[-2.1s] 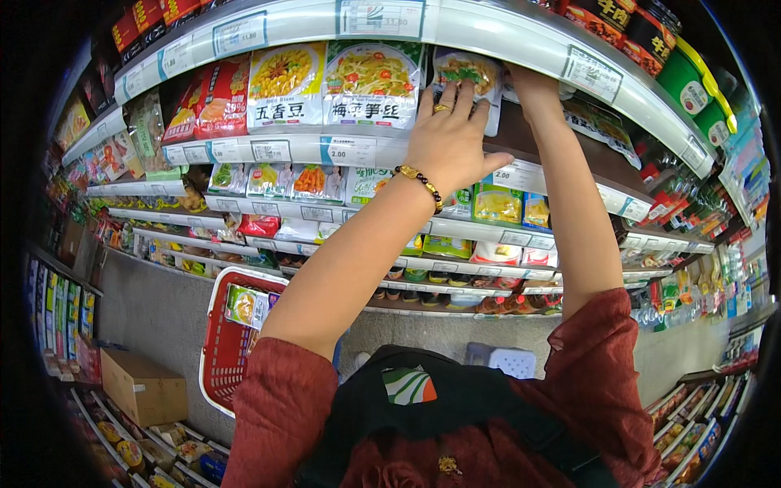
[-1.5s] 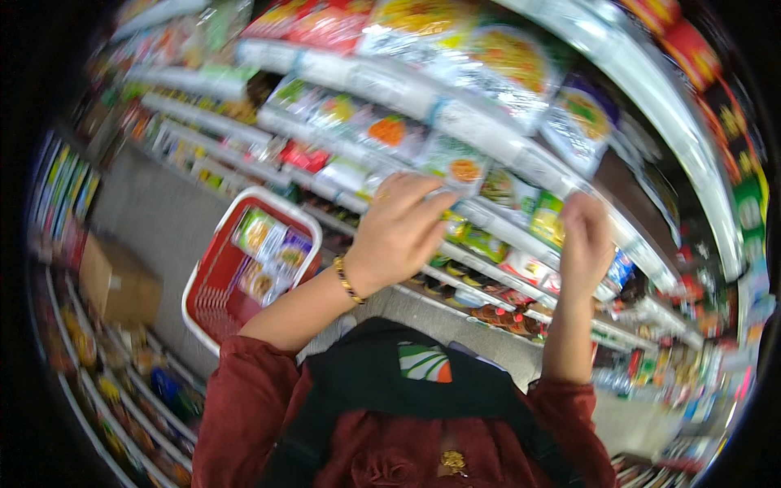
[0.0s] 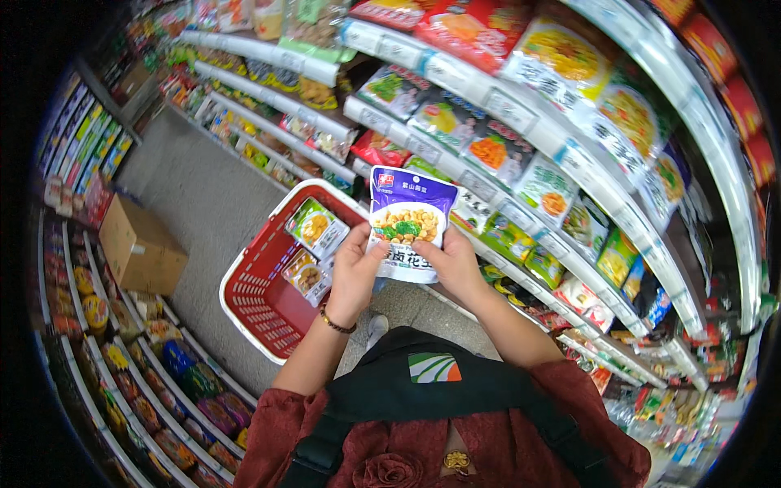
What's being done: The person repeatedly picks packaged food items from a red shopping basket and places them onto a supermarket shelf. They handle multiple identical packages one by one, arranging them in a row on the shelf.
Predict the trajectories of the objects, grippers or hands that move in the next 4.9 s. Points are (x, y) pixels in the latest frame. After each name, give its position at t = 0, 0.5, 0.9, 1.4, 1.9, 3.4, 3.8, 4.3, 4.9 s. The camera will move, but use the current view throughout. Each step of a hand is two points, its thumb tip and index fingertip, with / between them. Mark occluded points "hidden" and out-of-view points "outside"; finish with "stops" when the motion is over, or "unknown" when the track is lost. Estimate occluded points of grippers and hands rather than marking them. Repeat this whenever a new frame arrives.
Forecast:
purple peanut packet: (409, 226) (595, 278) (649, 277) (674, 192) (668, 175) (658, 125) stops
purple peanut packet: hidden (352, 260) (352, 260) (352, 260) (352, 260) (352, 260) (349, 259) (340, 245) (482, 217)
left hand: (384, 241)/(383, 223) (530, 292)/(538, 268) (594, 280)/(605, 229) (647, 194)/(660, 179) (650, 240)/(659, 214) (396, 275)/(396, 271) (330, 264)/(328, 261) (329, 254)/(328, 258) (446, 232)/(445, 233)
right hand: (415, 244)/(417, 226) (598, 268)/(582, 272) (649, 262)/(642, 259) (686, 181)/(684, 177) (685, 165)/(688, 157) (440, 254)/(441, 249) (360, 263)/(361, 268) (360, 249)/(364, 250) (493, 255)/(484, 250)

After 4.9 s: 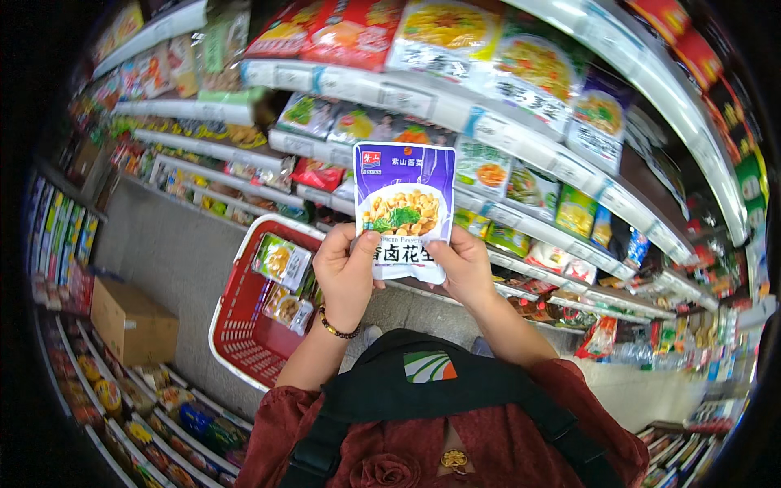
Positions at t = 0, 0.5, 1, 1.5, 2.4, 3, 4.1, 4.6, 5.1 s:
purple peanut packet: (404, 211) (577, 230) (610, 122) (605, 118) (598, 116) stops
left hand: (371, 235)/(373, 236) (543, 258)/(545, 247) (595, 137)/(573, 93) (590, 138)/(589, 121) (589, 172)/(603, 139) (560, 191)/(574, 165) (322, 295)/(321, 298) (279, 290)/(282, 292) (292, 302)/(291, 301)
right hand: (428, 245)/(420, 241) (569, 268)/(568, 250) (614, 154)/(611, 144) (602, 151)/(602, 140) (603, 149)/(611, 137) (617, 177)/(622, 171) (340, 280)/(343, 283) (343, 282)/(345, 284) (334, 287)/(336, 290)

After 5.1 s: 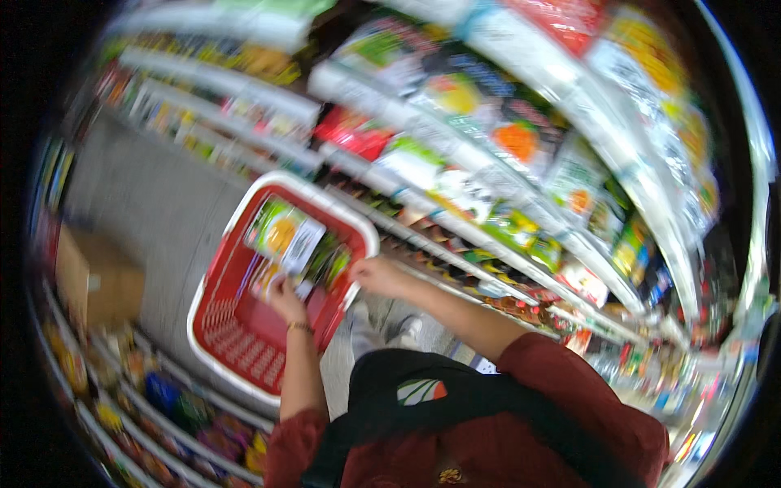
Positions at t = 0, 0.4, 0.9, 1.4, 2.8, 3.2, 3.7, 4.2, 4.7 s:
orange pickled cucumber packet: (273, 282) (281, 283) (281, 283) (280, 281) (627, 302) (705, 240) (697, 203) (694, 194) (698, 202)
left hand: (286, 277)/(286, 276) (511, 218)/(521, 205) (370, 261)/(368, 253) (285, 304)/(278, 305) (607, 344)/(624, 282) (703, 258)/(710, 223) (699, 221)/(708, 199) (696, 253)/(694, 219) (695, 266)/(698, 224)
right hand: (355, 277)/(355, 279) (526, 254)/(522, 244) (434, 270)/(430, 266) (289, 296)/(297, 283) (617, 341)/(618, 324) (703, 267)/(699, 257) (694, 219)/(691, 209) (692, 212)/(690, 208) (694, 221)/(689, 221)

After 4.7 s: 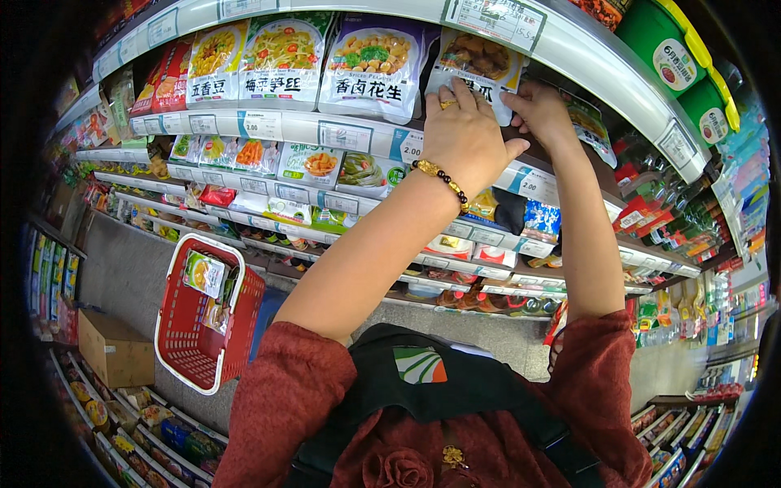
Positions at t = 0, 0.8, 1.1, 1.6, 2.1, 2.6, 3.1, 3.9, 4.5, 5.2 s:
orange pickled cucumber packet: (476, 70) (474, 76) (457, 83) hidden hidden hidden hidden hidden hidden hidden
orange pickled cucumber packet: (217, 316) (217, 316) (217, 316) (217, 316) (232, 318) (228, 318) (182, 299) (491, 96) (474, 83) (475, 75)
left hand: (517, 141)/(473, 91) (517, 153)/(473, 95) (417, 221)/(413, 202) (219, 336)/(222, 337) (237, 333)/(239, 333) (231, 333)/(228, 334) (176, 316)/(172, 310) (458, 110)/(445, 60) (494, 163)/(483, 128) (494, 162)/(477, 115)
right hand: (502, 95)/(511, 102) (504, 87)/(513, 100) (451, 129)/(454, 125) (229, 319)/(233, 317) (238, 321)/(243, 302) (234, 323)/(239, 311) (201, 315)/(201, 304) (516, 132)/(520, 136) (496, 116)/(502, 108) (496, 99)/(518, 75)

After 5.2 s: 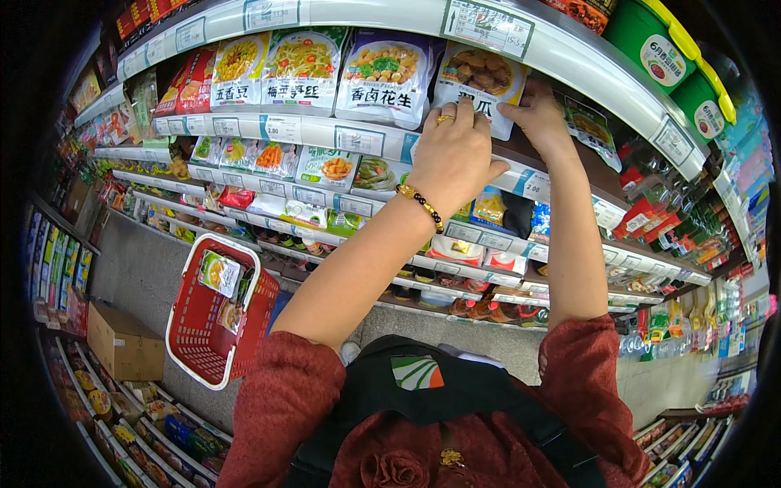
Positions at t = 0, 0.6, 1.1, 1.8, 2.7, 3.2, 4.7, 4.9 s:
orange pickled cucumber packet: (232, 317) (232, 317) (232, 317) (246, 319) (221, 289) (382, 264) (481, 91) (470, 88)
left hand: (498, 164)/(481, 120) (472, 179)/(467, 147) (226, 327)/(229, 328) (252, 338)/(250, 335) (214, 305)/(212, 296) (343, 212)/(359, 222) (494, 168)/(492, 128) (483, 168)/(483, 130)
right hand: (501, 106)/(521, 83) (495, 107)/(512, 91) (249, 316)/(252, 315) (252, 326)/(259, 309) (224, 254)/(221, 259) (431, 208)/(407, 215) (503, 82)/(523, 86) (508, 84)/(524, 86)

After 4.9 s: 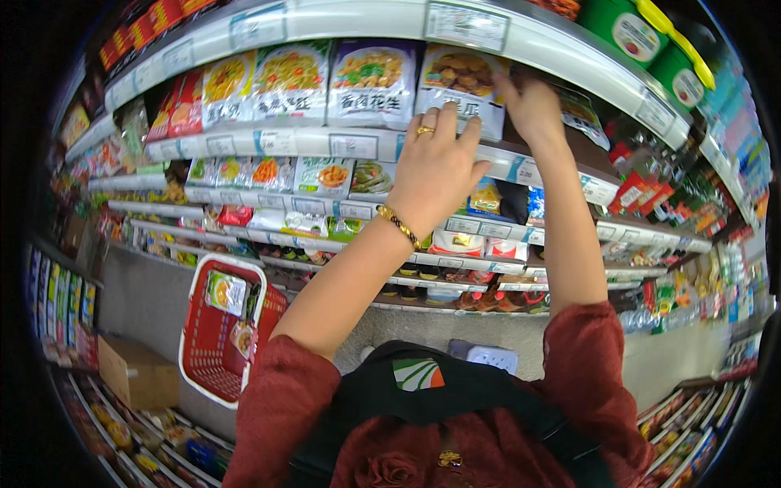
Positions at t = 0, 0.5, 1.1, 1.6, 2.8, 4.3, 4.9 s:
orange pickled cucumber packet: (243, 338) (243, 338) (260, 338) (261, 338) (420, 199) (472, 85) hidden
left hand: (480, 163)/(478, 126) (263, 327)/(263, 324) (263, 358)/(263, 355) (257, 348)/(254, 352) (387, 256)/(384, 204) (467, 163)/(482, 113) (254, 324)/(255, 320)
right hand: (497, 78)/(512, 79) (286, 316)/(290, 313) (267, 338)/(268, 336) (269, 339)/(274, 334) (446, 242)/(444, 213) (496, 95)/(509, 79) (305, 312)/(312, 311)

